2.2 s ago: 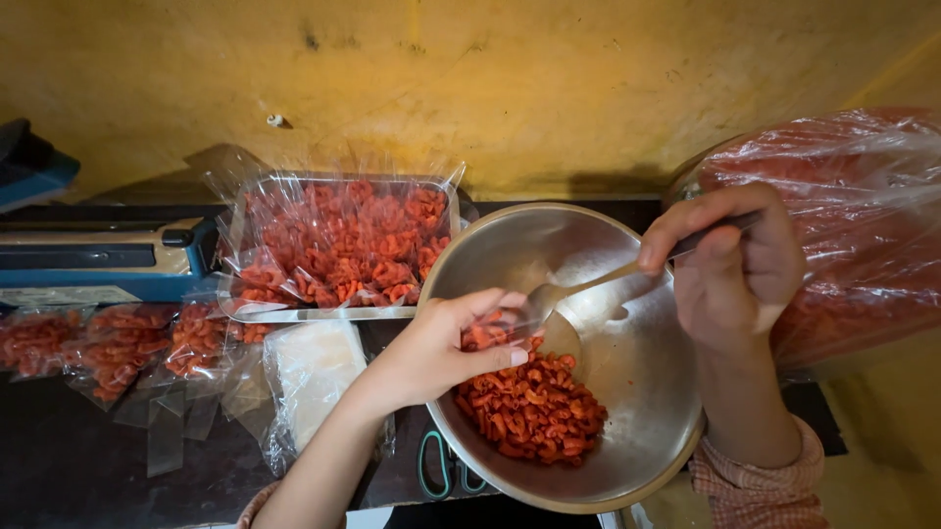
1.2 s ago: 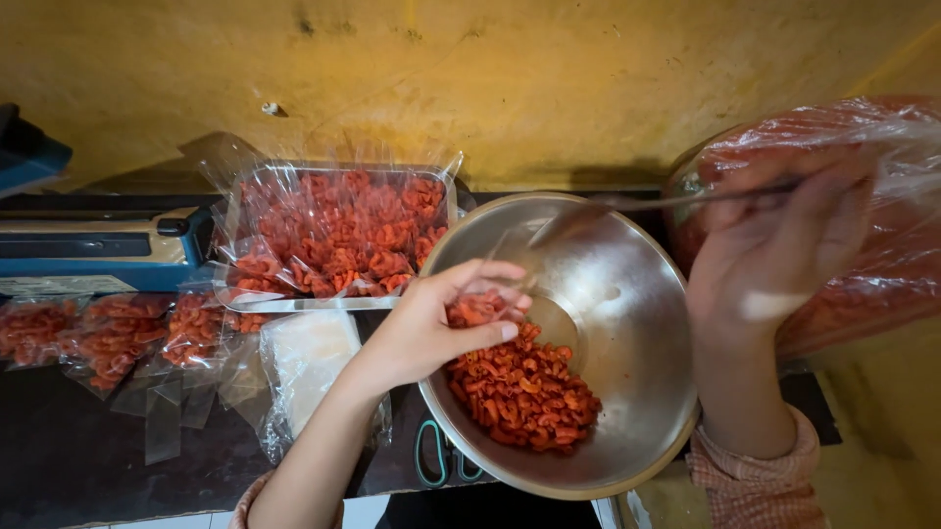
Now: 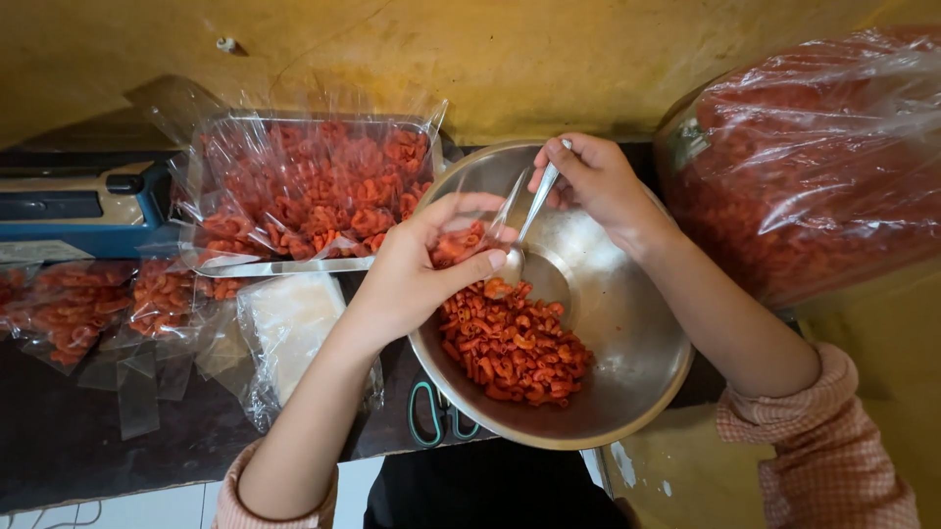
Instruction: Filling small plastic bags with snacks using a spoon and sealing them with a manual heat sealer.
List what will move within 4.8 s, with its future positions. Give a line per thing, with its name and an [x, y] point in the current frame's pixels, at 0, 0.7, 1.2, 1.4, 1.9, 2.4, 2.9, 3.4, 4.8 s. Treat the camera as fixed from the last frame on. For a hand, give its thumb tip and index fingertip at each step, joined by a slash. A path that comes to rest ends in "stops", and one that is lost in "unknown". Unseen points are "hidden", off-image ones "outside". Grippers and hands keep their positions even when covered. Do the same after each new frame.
metal spoon: [532, 213] [684, 37] [600, 95] [551, 146] [612, 112] [537, 174] [707, 110] [576, 216] [548, 226]
left hand: [504, 259]/[506, 206] [491, 271]/[506, 208] [491, 276]/[509, 214] [490, 274]/[497, 230] [493, 274]/[502, 210] [498, 275]/[511, 213] [498, 273]/[514, 215] [504, 274]/[513, 211] [507, 280]/[515, 219]
right hand: [547, 146]/[537, 169] outside outside [615, 61]/[587, 92] outside/[684, 35] [614, 80]/[578, 106] [913, 28]/[837, 44] [602, 151]/[603, 151] [562, 154]/[563, 146]

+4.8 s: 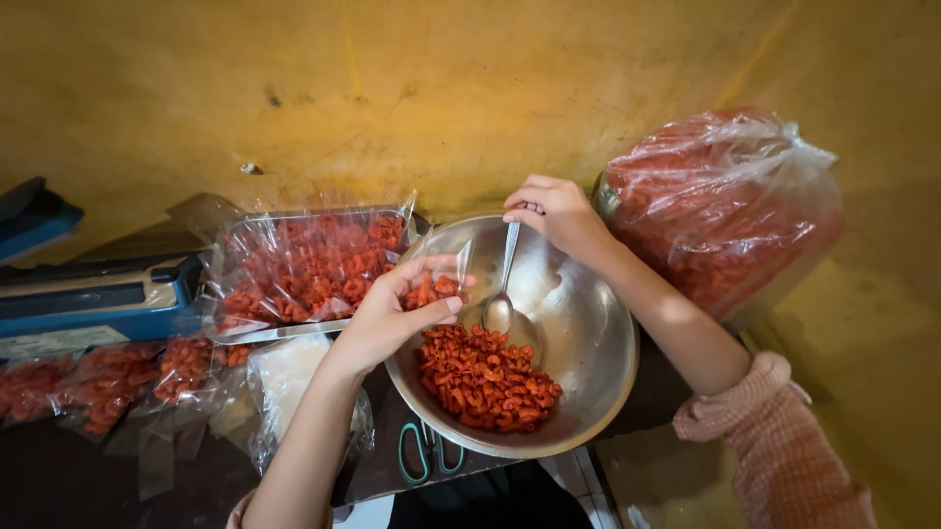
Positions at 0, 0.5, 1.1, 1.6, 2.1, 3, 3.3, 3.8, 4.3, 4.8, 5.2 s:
small clear bag of red snacks: [434, 287] [439, 298] [423, 377] [381, 380] [369, 384] [292, 293] [276, 287] [287, 304] [269, 327] [320, 354] [389, 414]
left hand: [460, 303]/[464, 259] [477, 316]/[476, 257] [438, 387]/[427, 352] [390, 360]/[386, 341] [362, 361]/[369, 346] [247, 333]/[230, 306] [256, 326]/[251, 327] [280, 340]/[281, 343] [270, 344]/[247, 310] [317, 356]/[312, 315] [378, 396]/[375, 376]
right hand: [506, 214]/[505, 208] [475, 254]/[472, 240] [437, 379]/[438, 363] [382, 373]/[380, 371] [364, 380]/[365, 375] [311, 292]/[307, 277] [294, 298]/[292, 287] [304, 302]/[299, 284] [297, 322]/[292, 309] [339, 350]/[338, 325] [397, 399]/[400, 375]

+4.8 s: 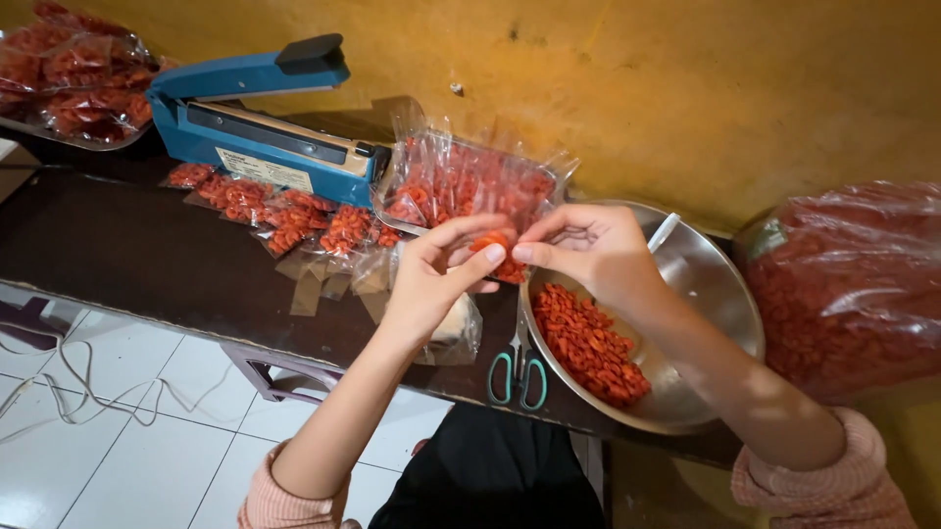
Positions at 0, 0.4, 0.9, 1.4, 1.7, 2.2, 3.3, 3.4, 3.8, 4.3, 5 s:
small clear bag of red snacks: [498, 253] [538, 323] [537, 367] [525, 380] [533, 379] [521, 363] [296, 309] [279, 298] [217, 247] [256, 219] [266, 170]
left hand: [505, 251]/[502, 220] [540, 303]/[535, 289] [531, 349]/[525, 334] [523, 360]/[519, 343] [531, 369]/[522, 339] [518, 346]/[514, 328] [303, 288]/[307, 282] [284, 270]/[289, 268] [197, 228]/[209, 228] [230, 202]/[244, 196] [263, 166]/[250, 168]
right hand: [515, 256]/[519, 236] [553, 313]/[558, 297] [549, 350]/[556, 337] [526, 360]/[534, 345] [527, 355]/[533, 344] [520, 343]/[527, 330] [236, 259]/[294, 254] [220, 241]/[272, 239] [142, 209]/[193, 184] [212, 181]/[249, 169] [303, 69]/[331, 60]

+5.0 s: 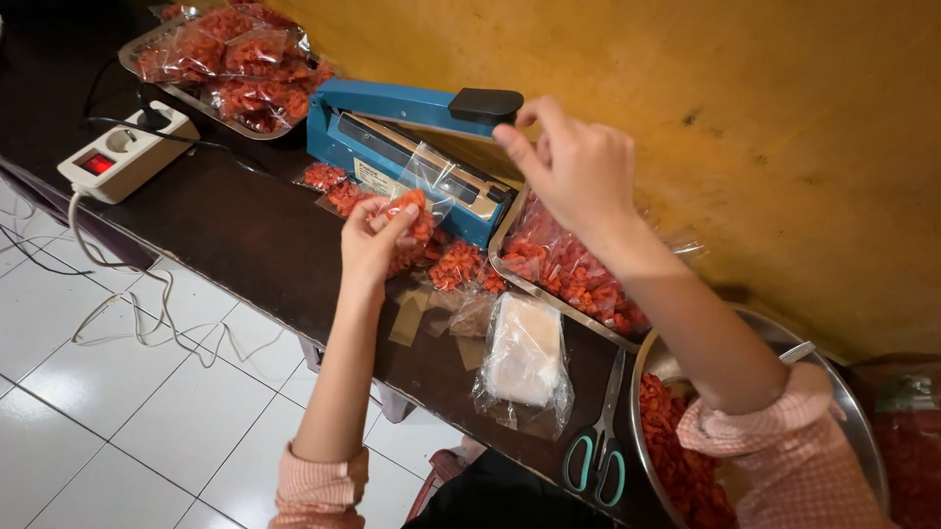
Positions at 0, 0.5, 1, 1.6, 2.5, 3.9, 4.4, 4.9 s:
small clear bag of red snacks: [412, 206] [423, 171] [424, 175] [425, 176] [425, 176] hidden hidden hidden
left hand: [414, 206]/[395, 198] [423, 161]/[393, 170] [429, 161]/[394, 172] [429, 162]/[394, 173] [434, 162]/[397, 171] [443, 165]/[444, 127] [455, 166]/[451, 127] [446, 162]/[454, 133]
right hand: [494, 137]/[519, 129] [461, 68]/[472, 53] [423, 82]/[454, 97] [435, 114]/[459, 125] [440, 124]/[455, 139] [441, 130]/[454, 127] [449, 122]/[457, 132] [452, 122]/[459, 132]

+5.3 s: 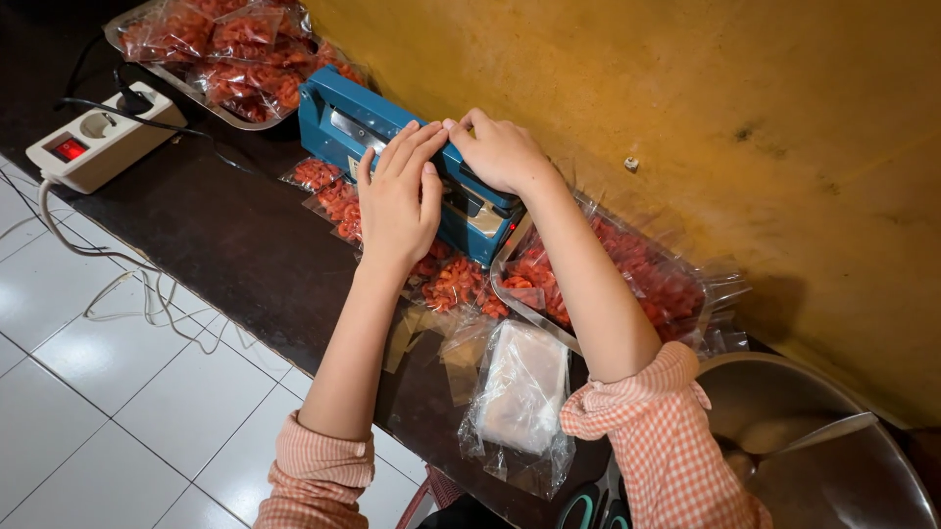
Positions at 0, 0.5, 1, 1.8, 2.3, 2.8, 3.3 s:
left hand: [428, 168]/[448, 135] [425, 175]/[444, 133] [402, 181]/[396, 115] [365, 157]/[368, 150] [387, 155]/[383, 169] [404, 158]/[386, 169] [417, 167]/[384, 169]

